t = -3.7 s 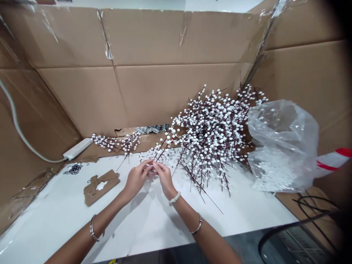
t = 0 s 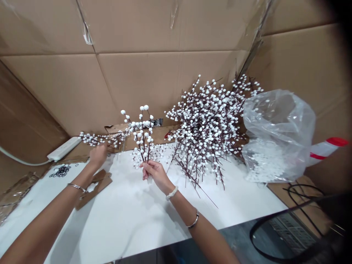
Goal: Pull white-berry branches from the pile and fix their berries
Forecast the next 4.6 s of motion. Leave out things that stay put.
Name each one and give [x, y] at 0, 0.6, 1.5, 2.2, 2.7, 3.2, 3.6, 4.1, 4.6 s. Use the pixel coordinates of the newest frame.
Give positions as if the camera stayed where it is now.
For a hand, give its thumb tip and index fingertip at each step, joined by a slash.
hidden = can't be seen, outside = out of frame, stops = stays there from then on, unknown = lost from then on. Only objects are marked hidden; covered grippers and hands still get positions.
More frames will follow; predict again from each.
bunch of white-berry branches: [143, 136] [151, 136] [142, 137] [151, 132] [155, 134] [152, 135] [146, 137] [141, 140] [150, 135]
white-berry branch: hidden hidden hidden [116, 138] [126, 136] hidden hidden hidden hidden
right hand: [143, 164]/[140, 167] [146, 161]/[144, 164] [146, 163]/[144, 167] [151, 157]/[148, 162] [152, 157]/[148, 161] [150, 158]/[149, 160] [146, 162]/[148, 167] [142, 167]/[142, 170] [148, 160]/[147, 164]

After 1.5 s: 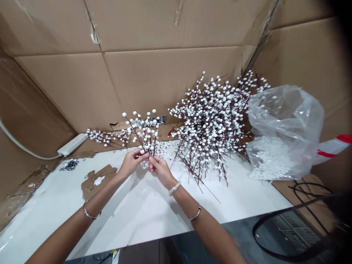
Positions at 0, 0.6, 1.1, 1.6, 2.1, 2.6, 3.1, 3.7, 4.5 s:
bunch of white-berry branches: [146, 133] [155, 129] [159, 130] [156, 131] [150, 133] [145, 136] [154, 131] [157, 132] [147, 135]
white-berry branch: hidden [121, 135] [131, 132] hidden hidden hidden hidden hidden hidden
left hand: [150, 155]/[146, 157] [119, 140]/[116, 141] [133, 150]/[131, 153] [153, 157]/[152, 159] [151, 161]/[147, 163] [145, 161]/[145, 163] unknown
right hand: [150, 158]/[148, 162] [155, 153]/[152, 157] [156, 152]/[152, 156] [154, 154]/[153, 156] [150, 157]/[151, 162] [146, 161]/[146, 165] [152, 155]/[151, 159] [153, 154]/[152, 159] [146, 161]/[147, 163]

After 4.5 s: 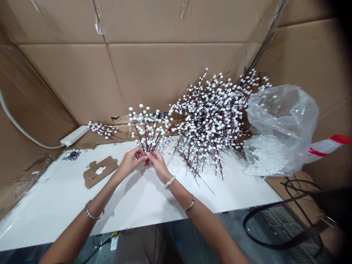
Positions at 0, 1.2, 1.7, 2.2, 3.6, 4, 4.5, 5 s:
bunch of white-berry branches: [149, 128] [153, 126] [149, 127] [145, 131] [96, 130] stops
left hand: [148, 157]/[144, 157] [117, 136]/[115, 139] unknown
right hand: [147, 152]/[147, 155] [153, 148]/[151, 152] [149, 151]/[149, 159] [147, 154]/[147, 162] [97, 144]/[98, 147] [93, 145]/[93, 150] [105, 138]/[105, 141] [110, 132]/[113, 131]

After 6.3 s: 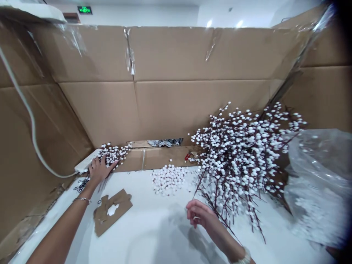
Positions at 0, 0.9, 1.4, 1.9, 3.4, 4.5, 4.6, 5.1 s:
left hand: [115, 162]/[104, 156] [158, 216]/[160, 203] [154, 215]/[154, 206] [154, 217]/[157, 214] [225, 164]/[227, 165] [224, 158]/[224, 159] stops
right hand: [190, 207]/[188, 210] [231, 207]/[224, 213] [219, 188]/[219, 189] [216, 186]/[217, 188] [228, 189]/[225, 192] [225, 182]/[226, 186] [225, 181]/[224, 186] [223, 181]/[223, 186]

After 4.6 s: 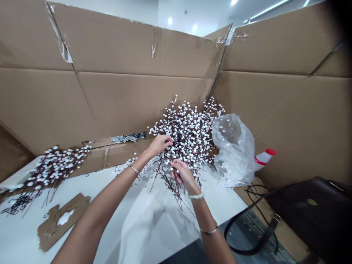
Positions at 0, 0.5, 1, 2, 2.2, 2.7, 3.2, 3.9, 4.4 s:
white-berry branch: [176, 163] [175, 164] [175, 156] [154, 170] [138, 157] [45, 199] [3, 222] [10, 224] [10, 224]
left hand: [172, 143]/[173, 144] [171, 143]/[172, 144] [171, 143]/[170, 144] [145, 147]/[151, 150] [124, 174]/[136, 178] [52, 232]/[61, 225] outside/[28, 255] [16, 263]/[29, 254] outside/[27, 256]
right hand: [170, 162]/[171, 166] [170, 162]/[171, 166] [178, 159]/[178, 158] [154, 166]/[152, 170] [132, 164]/[132, 164] [97, 175]/[98, 174] [80, 202]/[89, 194] [82, 211]/[81, 203] [78, 202]/[78, 199]

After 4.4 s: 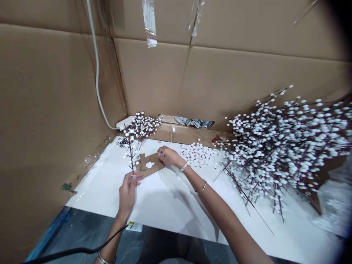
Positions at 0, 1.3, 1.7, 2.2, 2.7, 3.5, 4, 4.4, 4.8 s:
white-berry branch: [131, 150] [135, 151] [140, 155] [146, 152] [152, 154] [161, 151] [123, 161] [131, 154] [138, 150]
cardboard scrap with glue: [150, 164] [148, 166] [146, 167] [142, 166] [139, 165] [140, 162] [141, 168] stops
left hand: [136, 175]/[137, 174] [136, 175]/[138, 174] [137, 176]/[139, 174] [140, 177]/[143, 174] [144, 178]/[145, 175] [144, 181]/[147, 174] [130, 183]/[133, 179] [131, 179]/[133, 177] [133, 179]/[135, 177]
right hand: [159, 156]/[157, 154] [137, 156]/[139, 156] [136, 156]/[136, 155] [132, 157]/[136, 156] [137, 161]/[139, 160] [142, 167]/[145, 166] [148, 167]/[147, 165] [146, 173]/[143, 173] [145, 180]/[142, 182]

